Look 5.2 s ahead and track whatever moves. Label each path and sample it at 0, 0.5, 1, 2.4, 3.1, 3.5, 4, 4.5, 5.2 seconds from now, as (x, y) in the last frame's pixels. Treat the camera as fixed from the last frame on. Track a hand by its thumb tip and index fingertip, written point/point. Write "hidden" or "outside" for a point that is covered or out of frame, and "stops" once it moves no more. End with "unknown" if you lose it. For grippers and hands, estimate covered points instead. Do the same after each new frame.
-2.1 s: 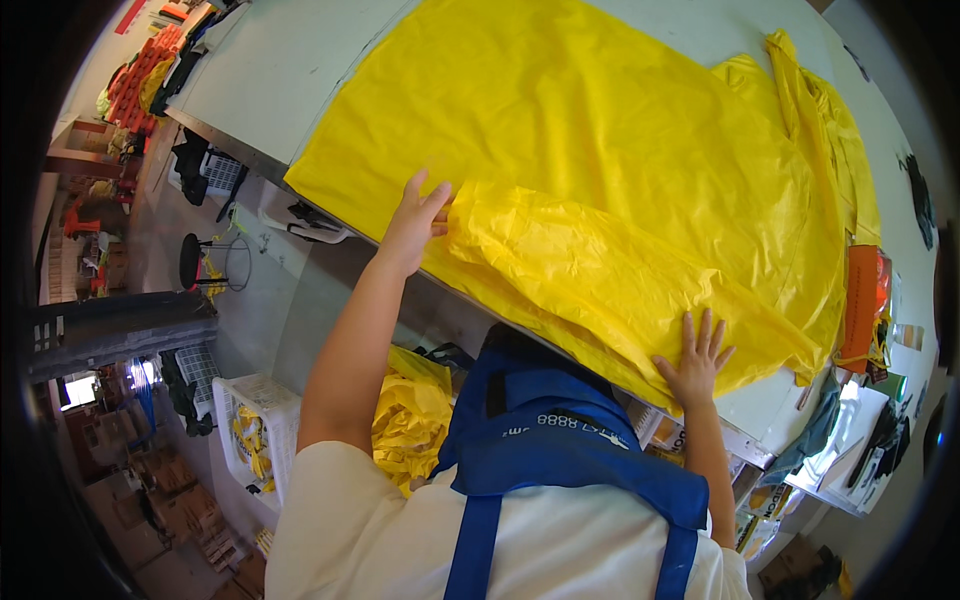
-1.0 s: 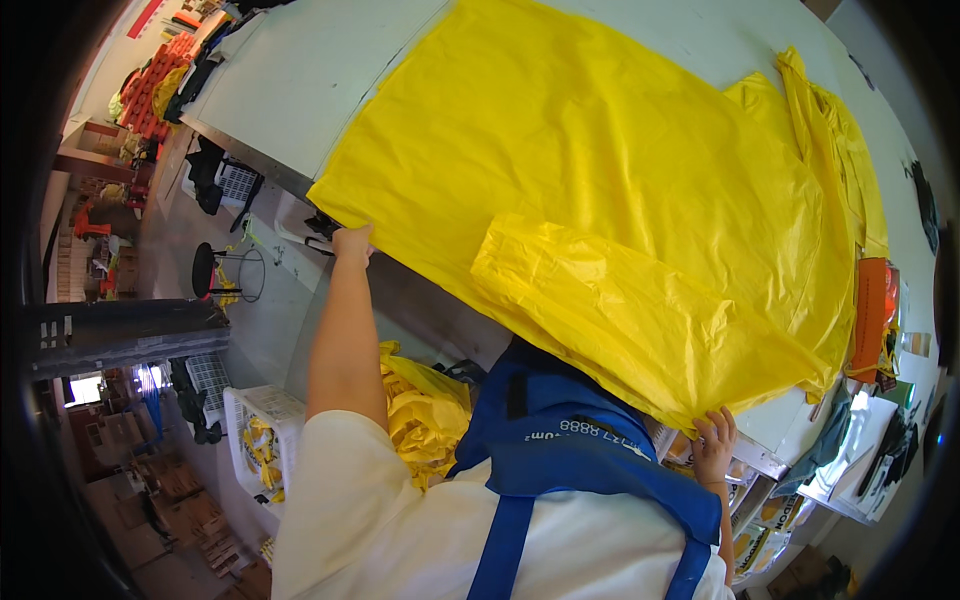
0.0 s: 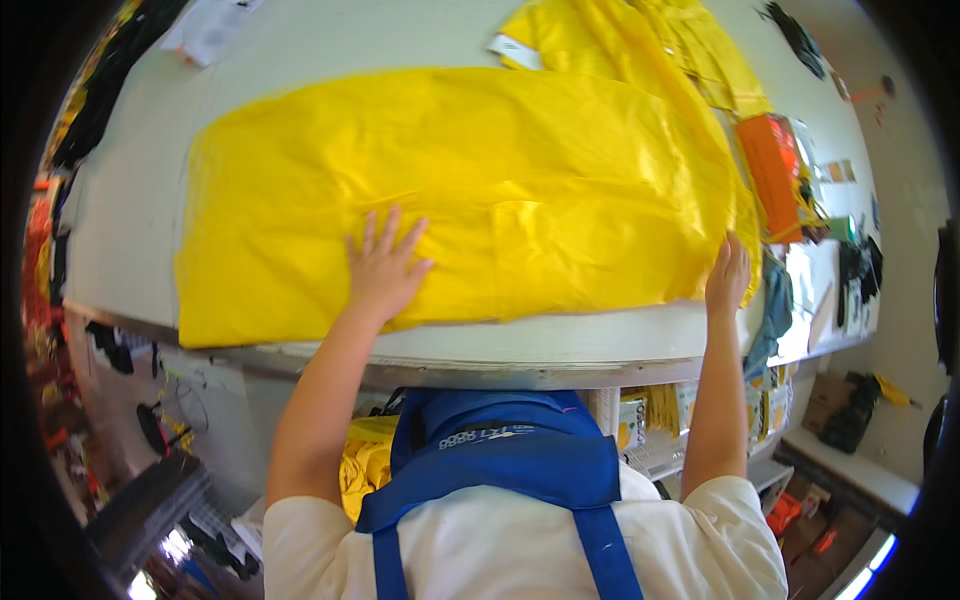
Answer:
yellow raincoat: (487, 202) (537, 225) (554, 217) (578, 214) (578, 227) (577, 208) (498, 196) (500, 211) (546, 204)
left hand: (428, 262)/(423, 222) (417, 299)/(415, 259) (587, 152)/(592, 113) (526, 108)/(534, 97) (648, 145)/(636, 151) (539, 116)/(534, 87) (470, 236)/(465, 207) (568, 265)/(576, 229) (610, 307)/(632, 267)
right hand: (715, 242)/(722, 232) (713, 298)/(719, 302) (694, 94)/(703, 93) (736, 235)/(733, 220) (739, 252)/(737, 245) (667, 220)/(665, 204) (520, 215)/(522, 186) (647, 246)/(618, 221) (639, 282)/(644, 231)

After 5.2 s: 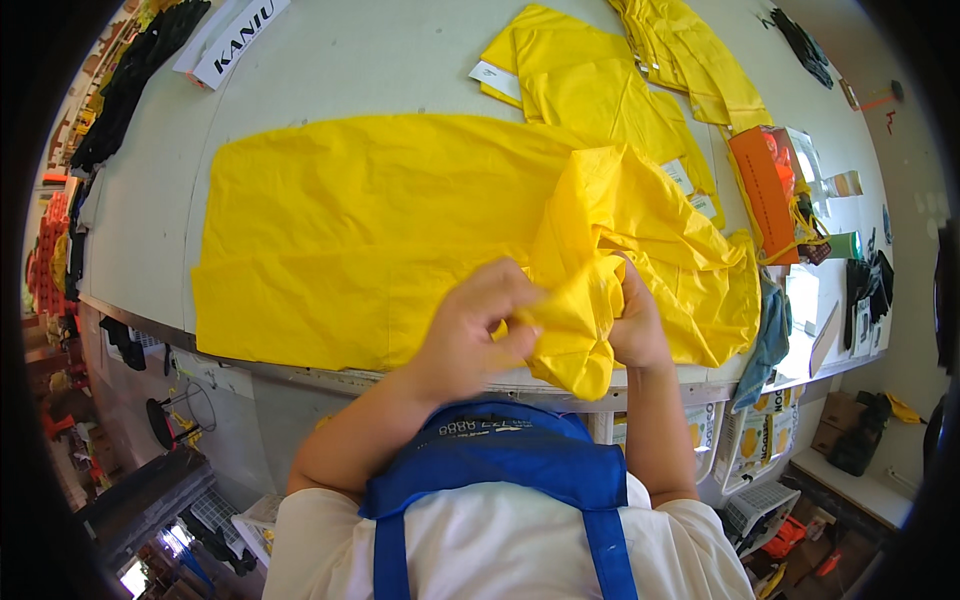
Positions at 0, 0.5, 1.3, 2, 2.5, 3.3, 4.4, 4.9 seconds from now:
yellow raincoat: (480, 240) (471, 225) (565, 255) (588, 255) (558, 235) (553, 243) (549, 243) (544, 242)
small metal thread snips: hidden hidden hidden (755, 297) (669, 282) (629, 339) (615, 313) (613, 314)
left hand: (535, 339)/(556, 301) (516, 268)/(510, 257) (497, 265)/(497, 271) (533, 282)/(533, 282) (558, 287)/(569, 265) (562, 309)/(572, 281) (561, 303)/(558, 300) (553, 301)/(550, 297)
right hand: (581, 312)/(591, 259) (554, 274)/(577, 251) (649, 303)/(657, 281) (745, 304)/(753, 297) (655, 298)/(667, 253) (604, 328)/(606, 297) (600, 335)/(614, 306) (604, 317)/(613, 298)

